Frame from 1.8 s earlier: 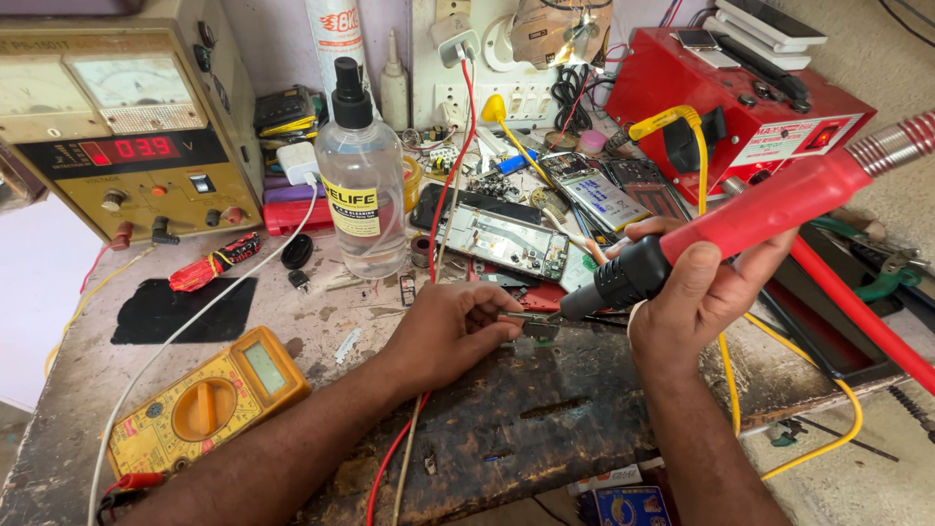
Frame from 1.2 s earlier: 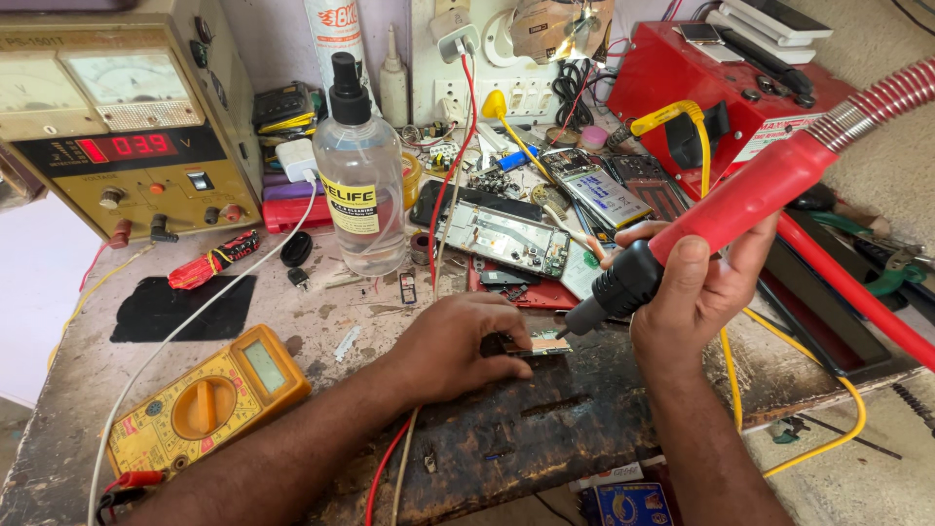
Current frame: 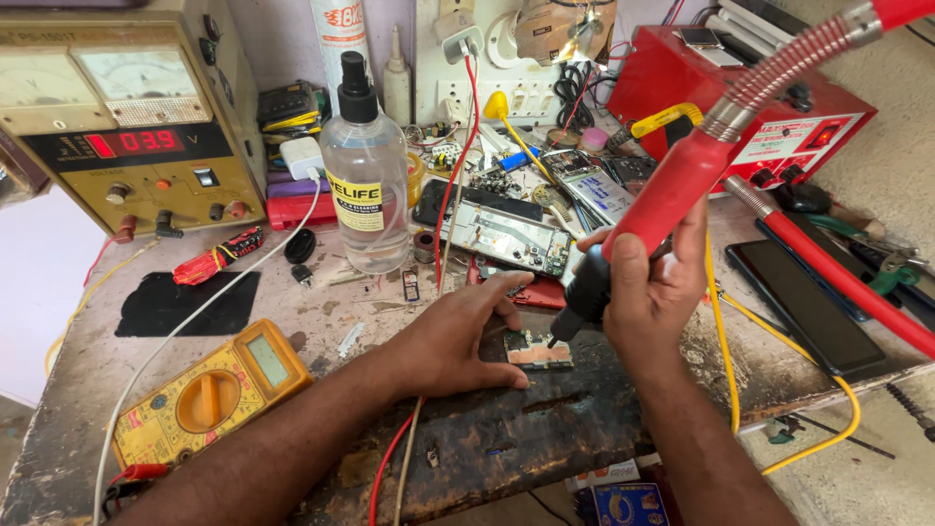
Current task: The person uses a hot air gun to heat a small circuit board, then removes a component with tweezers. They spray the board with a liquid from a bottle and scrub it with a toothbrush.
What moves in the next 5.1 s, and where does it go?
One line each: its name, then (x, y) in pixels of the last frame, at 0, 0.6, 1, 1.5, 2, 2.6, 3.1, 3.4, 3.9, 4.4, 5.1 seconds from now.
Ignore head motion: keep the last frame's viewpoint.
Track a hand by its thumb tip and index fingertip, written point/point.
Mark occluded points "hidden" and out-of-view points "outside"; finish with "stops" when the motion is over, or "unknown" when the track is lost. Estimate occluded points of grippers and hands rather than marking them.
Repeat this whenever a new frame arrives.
red hot air gun: (653, 216) (624, 219) (644, 216) (680, 210) (652, 213) (682, 216) (749, 227) (721, 226) (694, 220) (804, 139) (717, 125)
circuit board with copper shield: (538, 351) (536, 352) (539, 352) (539, 352) (539, 352) (538, 354) (544, 327) (531, 338) (527, 344) (524, 341) (520, 337)
left hand: (521, 390)/(527, 275) (519, 391)/(527, 263) (525, 392)/(519, 251) (523, 387)/(528, 264) (522, 402)/(529, 268) (525, 390)/(536, 284) (523, 322)/(519, 315) (516, 315)/(504, 323) (541, 379)/(524, 325) (535, 365)/(515, 321) (529, 363)/(508, 326)
right hand: (625, 235)/(684, 176) (593, 247)/(656, 176) (611, 238)/(681, 184) (644, 222)/(716, 173) (627, 240)/(675, 177) (647, 229)/(714, 179) (740, 234)/(799, 203) (712, 236)/(771, 197) (667, 233)/(731, 179) (820, 156)/(831, 134) (743, 133)/(716, 150)

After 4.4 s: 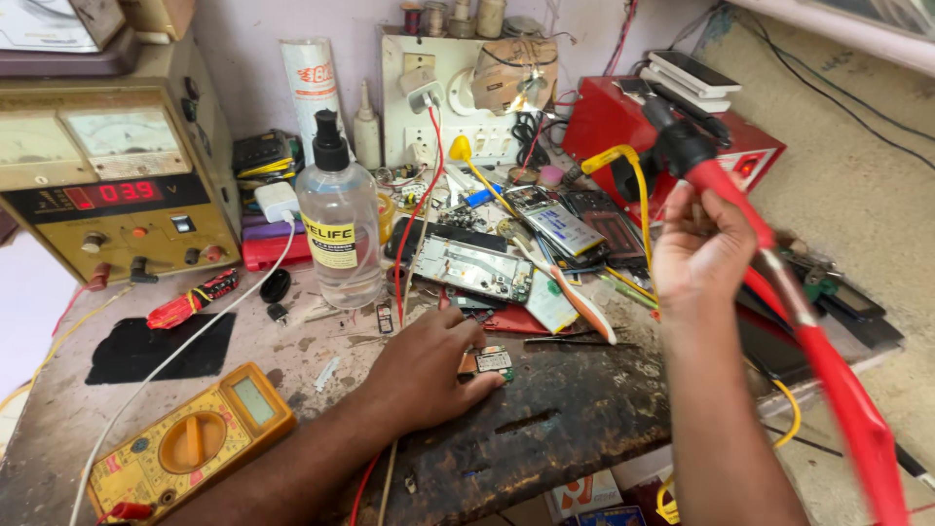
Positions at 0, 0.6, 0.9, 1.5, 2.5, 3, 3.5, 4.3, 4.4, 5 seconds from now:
red hot air gun: (709, 175) (647, 164) (653, 172) (639, 174) stops
opened silver phone frame: (472, 269) (472, 269) (472, 269) (470, 268) (483, 285) (483, 284) (486, 286) (490, 290) (487, 287) (474, 293)
metal tweezers: (577, 342) (577, 342) (577, 342) (577, 342) hidden hidden hidden hidden hidden (557, 351)
small green sub-board: (522, 281) (522, 281) (522, 281) hidden (490, 345) (482, 345) (482, 349) (482, 354) (488, 359) (483, 347)
left hand: (498, 384)/(479, 345) (493, 383)/(473, 350) (491, 379)/(471, 350) (492, 356)/(483, 341) (474, 308)/(492, 298) (472, 306)/(493, 298) (473, 306)/(495, 300) (480, 316)/(490, 305) (494, 331)/(488, 303) (477, 314)/(476, 297)
right hand: (722, 189)/(730, 170) (669, 170)/(650, 184) (666, 196)/(646, 213) (500, 310)/(496, 235) (504, 331)/(501, 310) (498, 349)/(508, 333) (495, 357)/(499, 342) (496, 339)/(507, 321) (496, 334)/(505, 317) (588, 357)/(588, 345)

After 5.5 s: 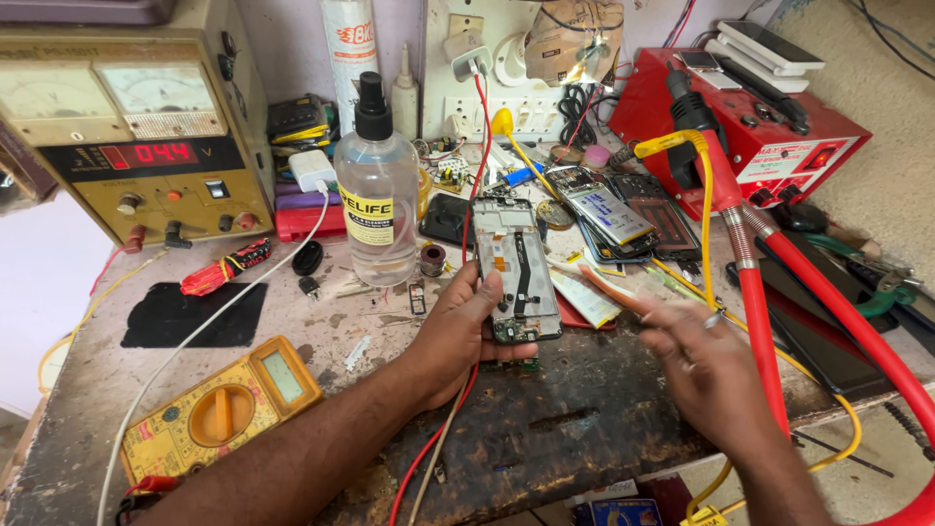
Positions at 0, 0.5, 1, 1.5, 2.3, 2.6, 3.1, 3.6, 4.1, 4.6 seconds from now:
opened silver phone frame: (516, 269) (521, 277) (527, 283) (528, 285) (524, 282) (525, 284) (525, 286) (520, 279) (532, 261) (512, 242)
metal tweezers: (643, 314) (603, 382) (565, 389) (588, 373) (615, 409) (604, 419) (598, 418) (585, 375) (715, 355) (700, 356)
small green sub-board: (514, 330) (515, 333) (509, 335) (511, 340) (515, 334) (515, 335) (526, 340) (528, 337) (632, 299) (615, 300)
left hand: (495, 274)/(516, 272) (496, 275)/(524, 282) (498, 277)/(528, 288) (500, 280)/(529, 288) (499, 279)/(524, 285) (499, 280)/(524, 285) (524, 305)/(523, 285) (524, 308)/(524, 275) (527, 268)/(526, 254) (520, 250)/(504, 243)
right hand: (654, 341)/(636, 299) (566, 375)/(589, 356) (551, 391)/(555, 380) (560, 360)/(574, 360) (578, 399)/(601, 394) (567, 399)/(588, 398) (553, 379)/(564, 360) (552, 359)/(557, 320) (644, 318)/(643, 308) (623, 322)/(626, 304)

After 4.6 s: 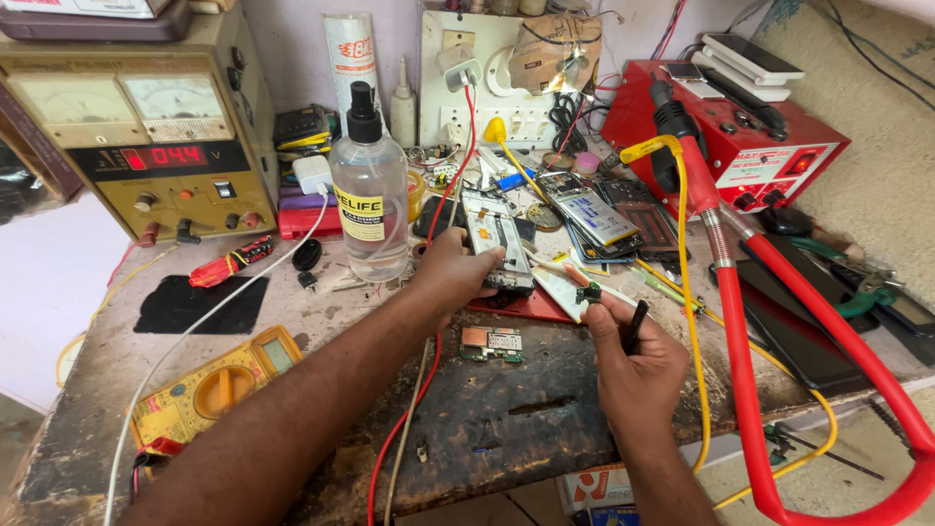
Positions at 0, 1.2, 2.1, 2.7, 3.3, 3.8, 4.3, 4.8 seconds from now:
metal tweezers: (634, 327) (589, 330) (520, 340) stops
small green sub-board: (589, 294) (553, 304) (521, 310) stops
left hand: (503, 249)/(489, 243) (536, 310)/(541, 296) (510, 314)/(524, 290) (516, 321)/(524, 291) (511, 305)/(523, 297) (514, 315)/(524, 302) (524, 325)/(530, 298) (521, 332)/(528, 295)
right hand: (595, 314)/(599, 297) (559, 327)/(564, 301) (547, 336)/(554, 317) (532, 315)/(537, 300) (541, 314)/(532, 317) (545, 312)/(551, 296) (538, 311)/(545, 296) (554, 314)/(559, 293)

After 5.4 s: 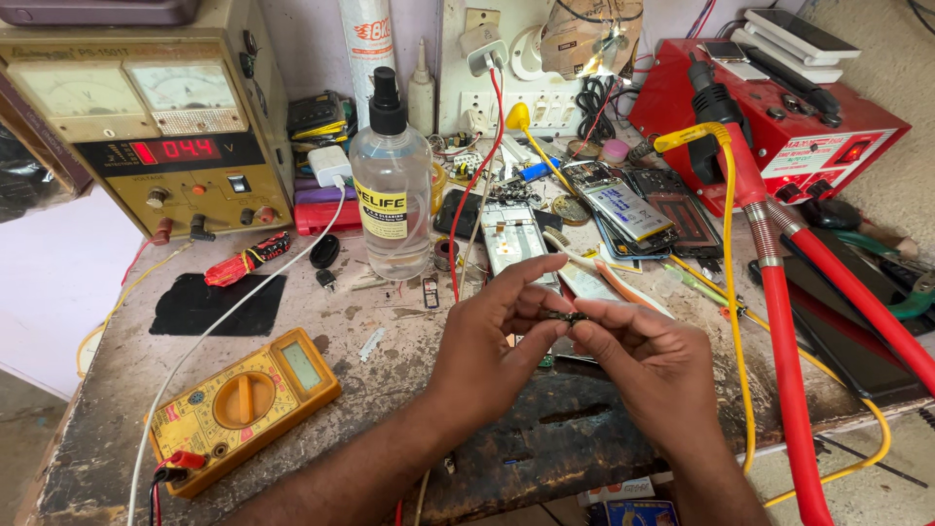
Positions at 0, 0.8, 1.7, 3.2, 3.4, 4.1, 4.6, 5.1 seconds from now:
small green sub-board: (567, 317) hidden (567, 301) (570, 292) (570, 292) (549, 300) (516, 278) (510, 275)
orange and white toothbrush: (619, 283) (619, 283) (619, 283) (619, 283) (619, 283) (619, 283) (619, 283) (582, 274)
left hand: (560, 332)/(561, 259) (566, 344)/(603, 304) (562, 325)/(551, 266) (561, 327)/(558, 269) (562, 326)/(558, 272) (525, 301)/(508, 260) (504, 288)/(518, 261) (501, 285)/(504, 263)
right hand: (585, 332)/(579, 303) (600, 341)/(592, 322) (580, 306)/(575, 295) (579, 298)/(576, 289) (576, 297)/(576, 296) (563, 324)/(569, 315) (579, 304)/(582, 296) (577, 315)/(567, 304)

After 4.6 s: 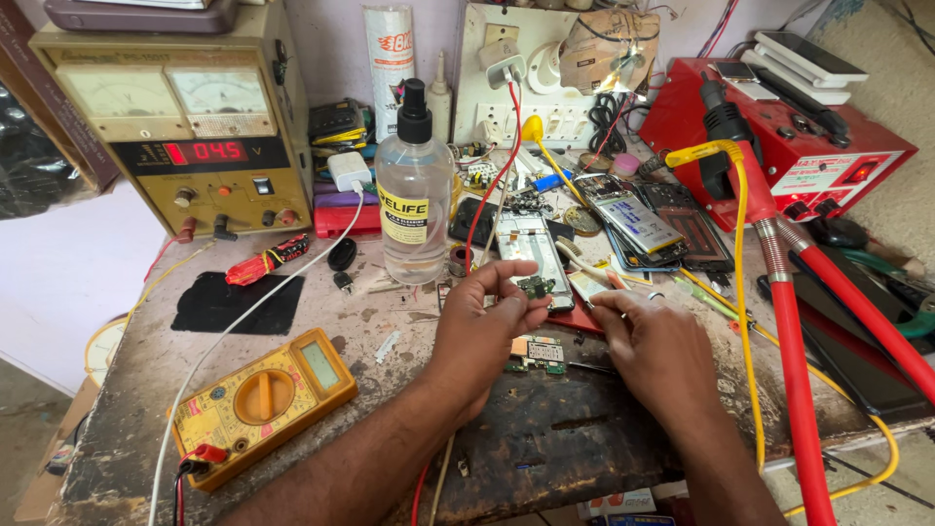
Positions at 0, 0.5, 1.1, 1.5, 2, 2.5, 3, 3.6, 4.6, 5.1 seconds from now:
small green sub-board: (535, 286) (529, 283) (520, 283) hidden hidden hidden (550, 279) (575, 238) stops
clear spray bottle with yellow label: (413, 203) (413, 203) (413, 203) (413, 203) (411, 201) (489, 158) (655, 370) (629, 364) (662, 390) (658, 373)
orange and white toothbrush: (617, 283) (608, 283) (622, 295) (646, 314) (646, 314) (646, 314) (646, 314) hidden hidden hidden
left hand: (523, 295)/(536, 270) (521, 293)/(523, 271) (521, 294)/(533, 271) (524, 299)/(529, 289) (513, 290)/(512, 274) (507, 281)/(526, 272) (540, 272)/(572, 278) (580, 233)/(598, 211) (573, 220)/(603, 214) (573, 223)/(601, 214)
right hand: (594, 314)/(597, 306) (592, 324)/(583, 313) (582, 282)/(606, 266) (378, 227)/(489, 37) (381, 209)/(430, 82) (455, 134)/outside (651, 392)/(785, 234) (620, 381)/(726, 246) (584, 332)/(639, 208) (622, 305)/(668, 185)

